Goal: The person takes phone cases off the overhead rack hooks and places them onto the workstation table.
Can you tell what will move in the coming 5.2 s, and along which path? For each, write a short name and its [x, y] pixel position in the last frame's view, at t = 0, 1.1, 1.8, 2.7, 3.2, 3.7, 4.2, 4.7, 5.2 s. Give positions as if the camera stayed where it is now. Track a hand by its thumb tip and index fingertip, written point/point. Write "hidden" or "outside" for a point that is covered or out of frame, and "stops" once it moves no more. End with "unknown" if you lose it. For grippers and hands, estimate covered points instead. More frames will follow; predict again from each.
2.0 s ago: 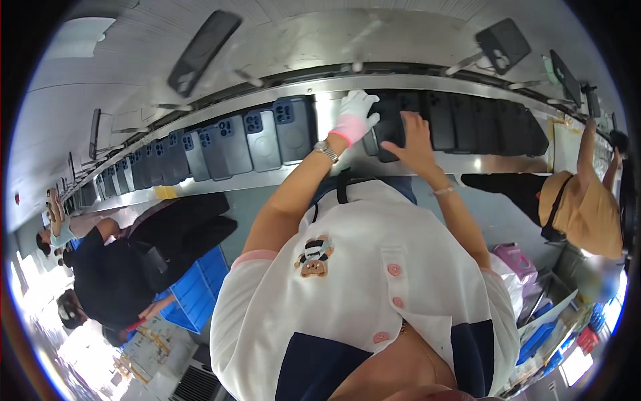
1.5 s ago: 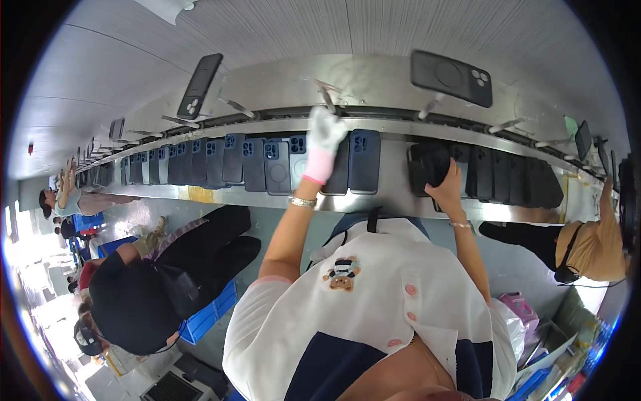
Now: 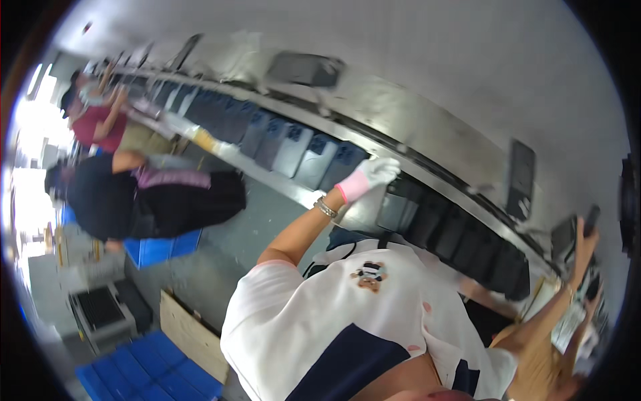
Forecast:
black phone cases (bunch): [591, 221] [434, 114] [541, 208] hidden hidden hidden hidden hidden hidden
black phone cases (bunch): hidden [398, 206] [398, 206] [396, 201] [508, 163] [546, 191] [551, 221] [499, 235] [475, 118]
left hand: [392, 178]/[398, 163] [407, 131]/[400, 115] [402, 198]/[392, 189] [344, 161]/[326, 132] [396, 104]/[403, 91] [491, 177]/[490, 164] [518, 235]/[518, 225] [358, 146]/[336, 123] [377, 100]/[379, 90]
right hand: [580, 218]/[587, 221] [417, 151]/[438, 93] [424, 227]/[442, 209] [387, 220]/[410, 188] [484, 174]/[501, 140] [524, 202]/[556, 180] [544, 241]/[571, 222] [481, 268]/[503, 194] [448, 140]/[465, 90]

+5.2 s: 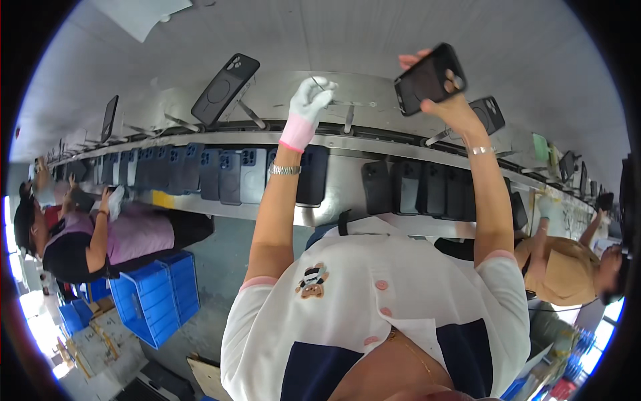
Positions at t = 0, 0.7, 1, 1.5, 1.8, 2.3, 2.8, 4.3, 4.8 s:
black phone cases (bunch): [431, 78] [491, 123] [536, 148] hidden hidden hidden hidden hidden hidden
black phone cases (bunch): [377, 186] [377, 186] [377, 186] [365, 188] [396, 165] [476, 107] [485, 117] [532, 144] [531, 109]
left hand: [328, 92]/[327, 81] [419, 154]/[412, 134] [351, 183]/[350, 170] [262, 151]/[242, 137] [270, 101]/[257, 97] [378, 106]/[375, 100] [458, 145]/[452, 132] [523, 164]/[519, 151] [338, 167]/[325, 150]
right hand: [418, 110]/[417, 55] [473, 141]/[495, 111] [367, 196]/[386, 172] [369, 204]/[380, 172] [378, 201]/[380, 146] [453, 133]/[464, 81] [491, 147]/[491, 108] [533, 168]/[535, 135] [525, 119]/[526, 92]

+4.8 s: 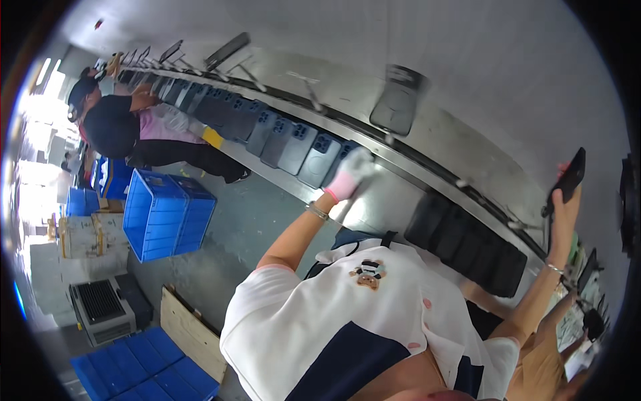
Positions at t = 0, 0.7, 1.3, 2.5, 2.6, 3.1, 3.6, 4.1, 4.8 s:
black phone cases (bunch): [567, 180] [484, 124] [534, 195] hidden hidden hidden hidden hidden hidden
black phone cases (bunch): [427, 220] [427, 220] [427, 220] [449, 182] [485, 159] [512, 165] [553, 199] [488, 127] [458, 103]
left hand: [373, 170]/[369, 152] [417, 122]/[416, 111] [426, 202]/[420, 190] [371, 108]/[348, 87] [370, 95]/[373, 88] [470, 162]/[468, 147] [492, 216]/[500, 204] [326, 113]/[286, 98] [394, 119]/[387, 106]
right hand: [556, 187]/[568, 163] [452, 155]/[482, 104] [490, 213]/[516, 196] [415, 206]/[454, 150] [451, 172]/[491, 128] [499, 193]/[523, 149] [547, 221]/[571, 191] [470, 171]/[482, 105] [433, 139]/[454, 84]

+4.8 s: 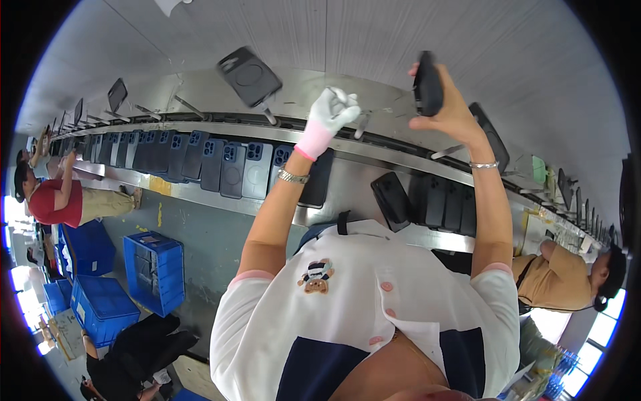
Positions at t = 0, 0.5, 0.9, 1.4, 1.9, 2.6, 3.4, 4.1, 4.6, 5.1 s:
black phone cases (bunch): [428, 84] [469, 114] [450, 75] [303, 46] [385, 71] [478, 133] hidden hidden hidden hidden
black phone cases (bunch): [393, 200] [393, 200] [393, 200] [393, 200] [393, 200] [393, 200] [366, 179] [419, 73] [434, 118] [489, 99]
left hand: [356, 112]/[345, 101] [425, 154]/[425, 132] [260, 129]/[250, 120] [233, 97]/[207, 94] [302, 99]/[297, 94] [370, 162]/[371, 146] [234, 123]/[198, 128] [317, 84]/[314, 72] [434, 130]/[435, 114] [289, 140]/[292, 130]
right hand: [409, 127]/[417, 64] [469, 137]/[478, 95] [436, 111]/[439, 62] [290, 77]/[295, 28] [370, 111]/[373, 49] [425, 179]/[447, 155] [358, 214]/[368, 169] [397, 107]/[400, 56] [450, 145]/[455, 102] [488, 129]/[512, 100]

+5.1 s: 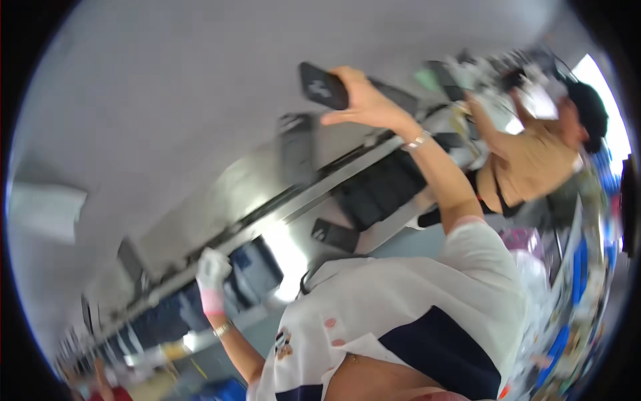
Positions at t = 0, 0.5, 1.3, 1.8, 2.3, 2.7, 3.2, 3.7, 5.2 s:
black phone cases (bunch): [324, 86] [204, 150] [266, 170] [360, 106] hidden hidden hidden hidden hidden
black phone case: [335, 235] [335, 235] [335, 235] [329, 227] [270, 260] [155, 216] [228, 172] [297, 151] hidden
black phone cases (bunch): hidden hidden hidden hidden hidden [356, 206] [356, 206] [356, 206] [284, 142]
left hand: [216, 257]/[215, 247] [147, 262]/[145, 270] [251, 195]/[242, 188] [251, 250]/[247, 241] [165, 271]/[148, 287] [181, 244]/[157, 257] [214, 218]/[201, 216] [302, 166]/[293, 151] [206, 229]/[190, 229]
right hand: [322, 125]/[329, 74] [173, 220]/[155, 180] [266, 205]/[233, 174] [328, 242]/[329, 212] [292, 276]/[261, 242] [179, 238]/[154, 181] [245, 202]/[222, 146] [322, 169]/[290, 134] [262, 212]/[242, 153]

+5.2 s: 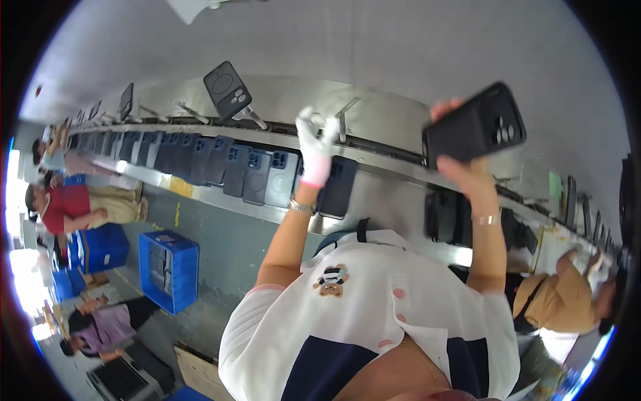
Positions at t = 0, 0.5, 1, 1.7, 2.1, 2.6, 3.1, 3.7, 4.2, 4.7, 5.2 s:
black phone cases (bunch): [474, 127] [477, 127] [516, 125] [361, 48] [405, 78] [444, 124] [519, 154] hidden hidden hidden hidden
black phone cases (bunch): [440, 215] [440, 215] [440, 215] [440, 215] [440, 215] [440, 215] [440, 215] [425, 215] [423, 88] [438, 131] [547, 159]
left hand: [334, 122]/[315, 108] [433, 140]/[430, 125] [446, 187]/[450, 173] [243, 101]/[235, 95] [327, 113]/[317, 105] [416, 156]/[412, 132] [364, 198]/[363, 184] [284, 145]/[260, 135] [322, 95]/[324, 81] [439, 148]/[433, 130] [355, 157]/[354, 143]
right hand: [437, 163]/[451, 104] [475, 157]/[490, 117] [518, 153]/[533, 125] [322, 82]/[325, 36] [374, 120]/[380, 61] [444, 159]/[468, 119] [423, 216]/[450, 198] [421, 234]/[431, 198] [409, 122]/[411, 71] [453, 154]/[447, 107] [545, 173]/[539, 140]

